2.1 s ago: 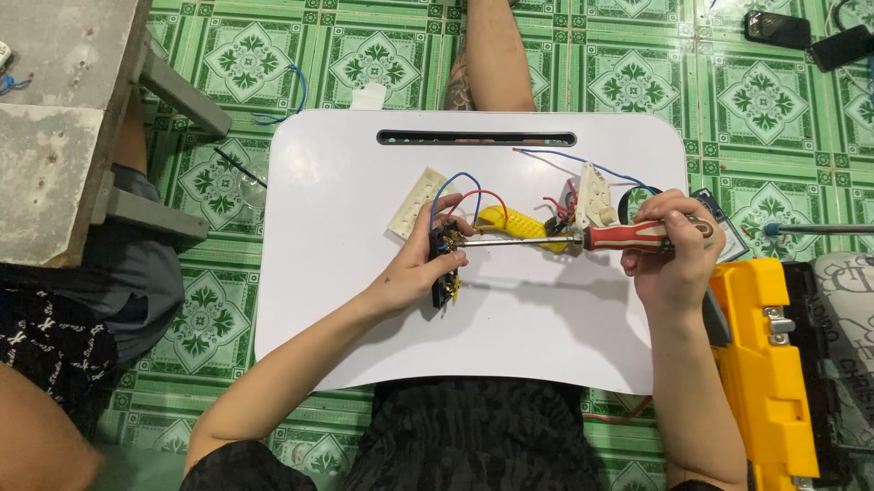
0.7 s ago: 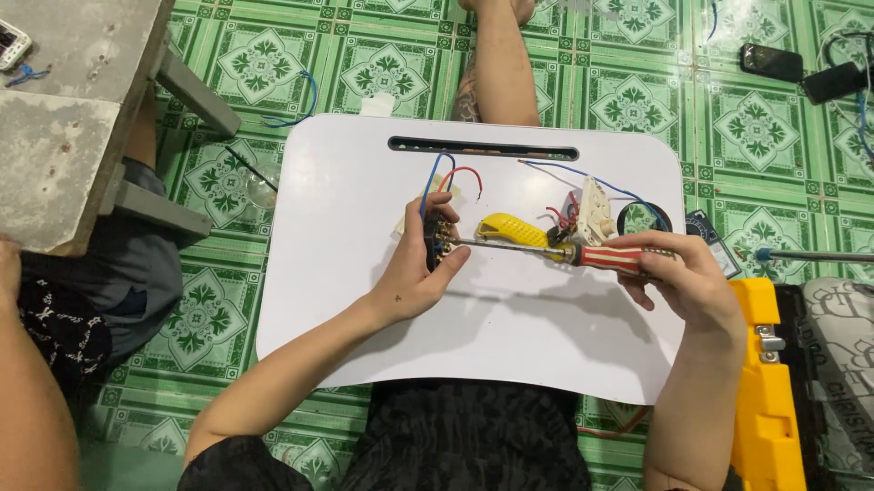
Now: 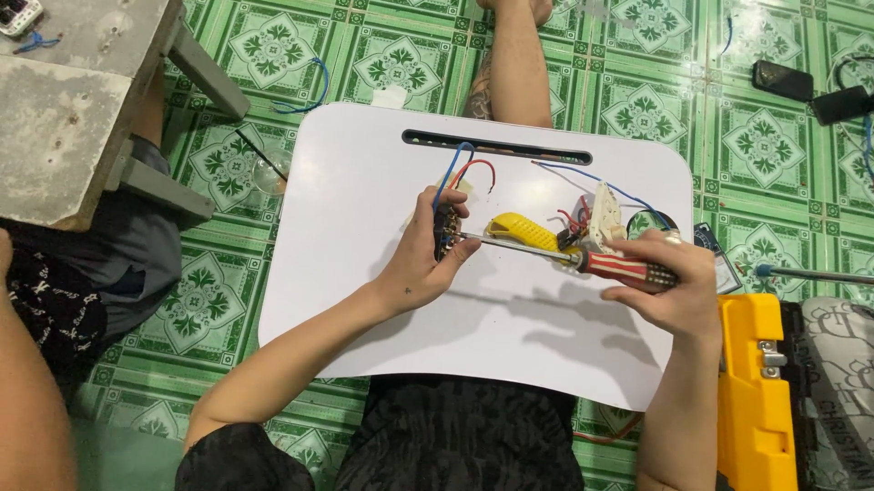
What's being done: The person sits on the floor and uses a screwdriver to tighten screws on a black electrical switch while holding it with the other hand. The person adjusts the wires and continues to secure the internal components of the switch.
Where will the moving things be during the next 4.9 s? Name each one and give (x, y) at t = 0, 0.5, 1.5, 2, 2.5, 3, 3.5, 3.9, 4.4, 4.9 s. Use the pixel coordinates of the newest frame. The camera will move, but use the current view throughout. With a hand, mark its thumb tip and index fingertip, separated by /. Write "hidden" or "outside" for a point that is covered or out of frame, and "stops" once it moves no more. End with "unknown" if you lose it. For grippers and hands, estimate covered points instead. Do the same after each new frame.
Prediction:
red and white flag-pattern screwdriver: (582, 259) (588, 261) (588, 259) (588, 267) (582, 273) (586, 331) (619, 272) (577, 257) (578, 263) (570, 264)
black electrical switch with brass contacts: (447, 233) (446, 235) (463, 245) (453, 249) (427, 234) (473, 264) (527, 273) (549, 281) (532, 264) (531, 260)
short blue wire: (460, 147) (463, 148) (471, 157) (459, 156) (459, 141) (507, 201) (480, 209) (485, 245) (481, 289) (481, 286)
left hand: (474, 239)/(461, 201) (475, 243)/(457, 222) (478, 249)/(460, 235) (474, 261)/(446, 200) (461, 248)/(451, 219) (465, 252)/(505, 220) (510, 290)/(492, 200) (501, 317)/(502, 209) (514, 303)/(517, 247) (514, 299)/(507, 263)
right hand: (600, 300)/(609, 245) (606, 273)/(629, 252) (707, 252)/(641, 218) (645, 263)/(631, 254) (615, 295)/(633, 270) (618, 368)/(614, 321) (662, 279)/(755, 234) (556, 264)/(607, 199) (577, 277)/(641, 215) (575, 275)/(640, 211)

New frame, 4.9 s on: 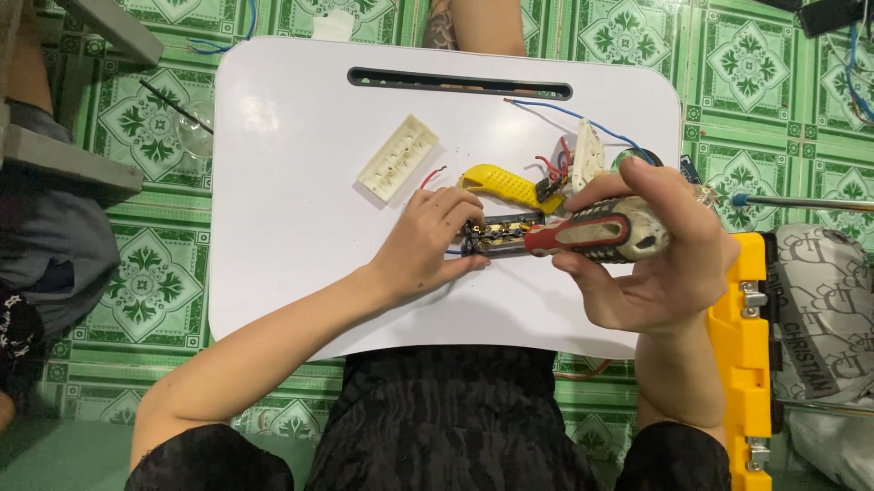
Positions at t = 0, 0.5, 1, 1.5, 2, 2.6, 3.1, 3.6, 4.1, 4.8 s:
red and white flag-pattern screwdriver: (550, 239) (552, 241) (553, 242) (580, 248) (531, 235) (514, 232) (529, 238) (509, 230) (530, 220) (567, 222)
black electrical switch with brass contacts: (504, 235) (507, 234) (506, 233) (495, 231) (496, 227) (491, 228) (494, 226) (490, 228) (495, 231) (531, 241)
left hand: (489, 262)/(479, 224) (490, 260)/(475, 239) (489, 257)/(477, 225) (489, 254)/(479, 206) (487, 255)/(478, 212) (490, 254)/(479, 214) (487, 254)/(475, 222) (489, 255)/(475, 221) (490, 250)/(475, 219) (496, 252)/(467, 225)
right hand: (556, 249)/(636, 171) (564, 256)/(641, 183) (702, 227)/(628, 225) (591, 239)/(558, 268) (634, 206)/(607, 231) (595, 217)/(575, 253) (622, 242)/(590, 261) (572, 227)/(558, 255) (535, 250)/(561, 220) (608, 182)/(571, 185)

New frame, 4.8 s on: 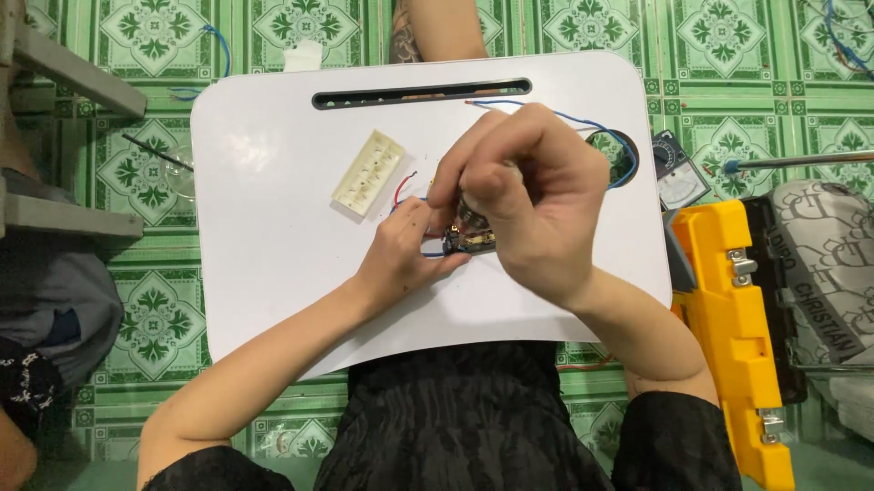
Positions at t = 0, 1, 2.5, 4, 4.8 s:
red and white flag-pattern screwdriver: (471, 215) (455, 201) (476, 217) (481, 205) (487, 210)
black electrical switch with brass contacts: (471, 237) (459, 255) (476, 239) stops
left hand: (470, 252)/(438, 229) (449, 236)/(451, 243) (468, 239)/(472, 243) (471, 239)/(462, 238) (463, 237)/(465, 231)
right hand: (489, 173)/(479, 179) (431, 201)/(406, 187) (442, 278)/(503, 181) (450, 233)/(469, 218) (458, 233)/(470, 225)

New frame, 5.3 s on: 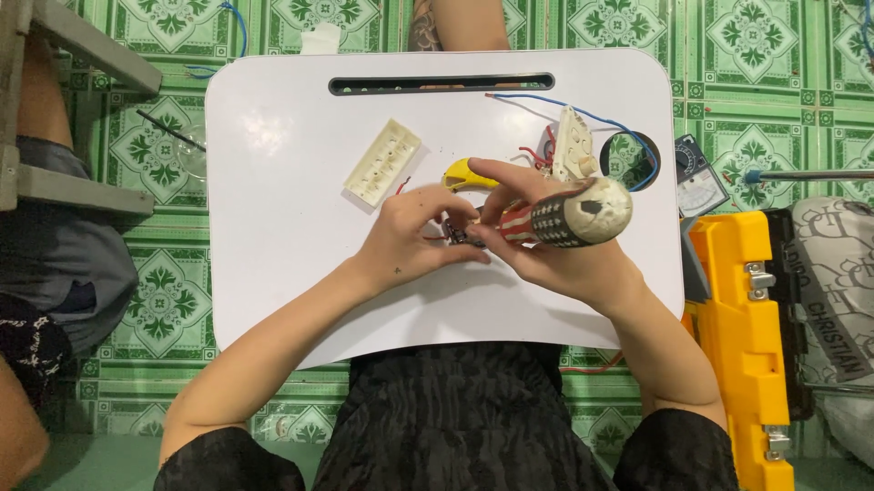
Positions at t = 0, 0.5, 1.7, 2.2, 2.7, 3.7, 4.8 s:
red and white flag-pattern screwdriver: (516, 225) (576, 199) (594, 162) (589, 163) (581, 163) (543, 171) (634, 118)
black electrical switch with brass contacts: (471, 233) (493, 226) (487, 232) (488, 231) (485, 233) (491, 246) (500, 249)
short blue wire: hidden hidden (422, 261) (422, 261) (422, 261) hidden (430, 189)
left hand: (488, 252)/(478, 216) (466, 249)/(473, 223) (446, 211)/(453, 202) (456, 230)/(459, 225) (439, 206)/(449, 196) (469, 263)/(466, 233) (477, 272)/(477, 225)
right hand: (476, 231)/(467, 165) (523, 196)/(543, 123) (551, 159)/(576, 108) (548, 165)/(570, 110) (545, 167)/(564, 114) (537, 184)/(537, 142) (613, 122)/(633, 97)

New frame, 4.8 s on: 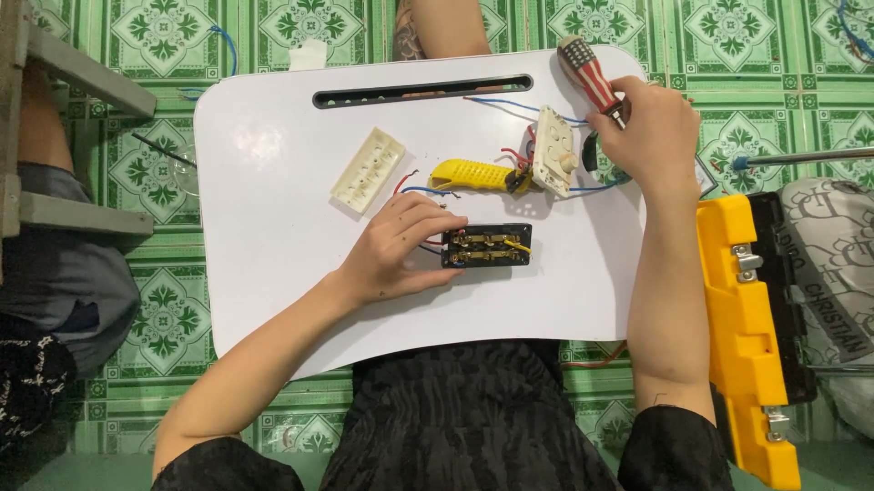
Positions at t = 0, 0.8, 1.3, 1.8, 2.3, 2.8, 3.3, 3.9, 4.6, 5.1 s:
black electrical switch with brass contacts: (486, 245) (491, 238) (489, 236) (458, 205) (451, 201) (450, 204) (457, 212) (461, 202) (470, 188) (476, 193)
short blue wire: (414, 191) (399, 178) (396, 177) (355, 184) (354, 192) (350, 187) (354, 185) (357, 165) (365, 182) (366, 176)
left hand: (466, 269)/(462, 223) (460, 254)/(451, 215) (463, 261)/(444, 210) (446, 235)/(421, 192) (451, 240)/(433, 200) (450, 231)/(425, 198) (453, 246)/(418, 207) (416, 204)/(423, 212) (416, 205)/(430, 186) (409, 205)/(434, 212)
right hand: (593, 117)/(611, 91) (587, 99)/(608, 99) (598, 80)/(626, 70) (477, 207)/(486, 206) (442, 237)/(440, 234) (449, 232)/(451, 231) (456, 223)/(436, 180) (440, 227)/(436, 175) (443, 206)/(472, 144) (450, 229)/(455, 158)

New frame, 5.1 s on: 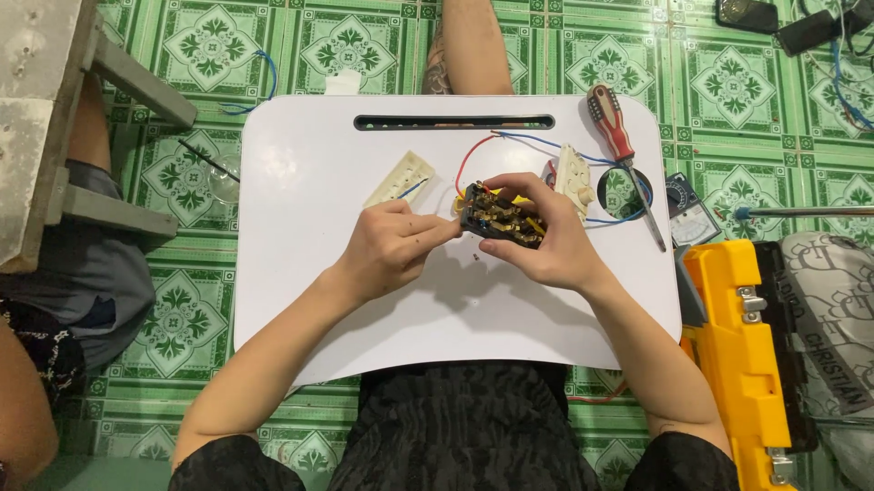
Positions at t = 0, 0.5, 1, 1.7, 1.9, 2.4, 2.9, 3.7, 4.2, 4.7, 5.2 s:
black electrical switch with brass contacts: (503, 217) (488, 217) (487, 216) (487, 217) (486, 216) (479, 223) (480, 222) (481, 218) (483, 218) (488, 220) (486, 233)
short blue wire: (404, 194) (421, 195) (367, 192) (405, 175) (400, 178) (357, 189) (350, 198) (410, 185) (387, 178) (398, 182) (402, 192)
left hand: (439, 224)/(462, 231) (455, 229)/(462, 222) (434, 219)/(456, 224) (455, 218)/(454, 209) (452, 216)/(455, 212) (455, 229)/(460, 231) (448, 219)/(463, 231) (457, 225)/(450, 222) (448, 216)/(450, 224) (452, 227)/(451, 231) (462, 244)/(456, 241)
right hand: (477, 248)/(486, 184) (462, 240)/(482, 180) (463, 237)/(481, 178) (464, 229)/(488, 181) (465, 228)/(487, 182) (459, 237)/(481, 192) (450, 241)/(475, 188) (455, 244)/(470, 184) (460, 242)/(472, 185) (464, 244)/(476, 181) (458, 254)/(472, 196)

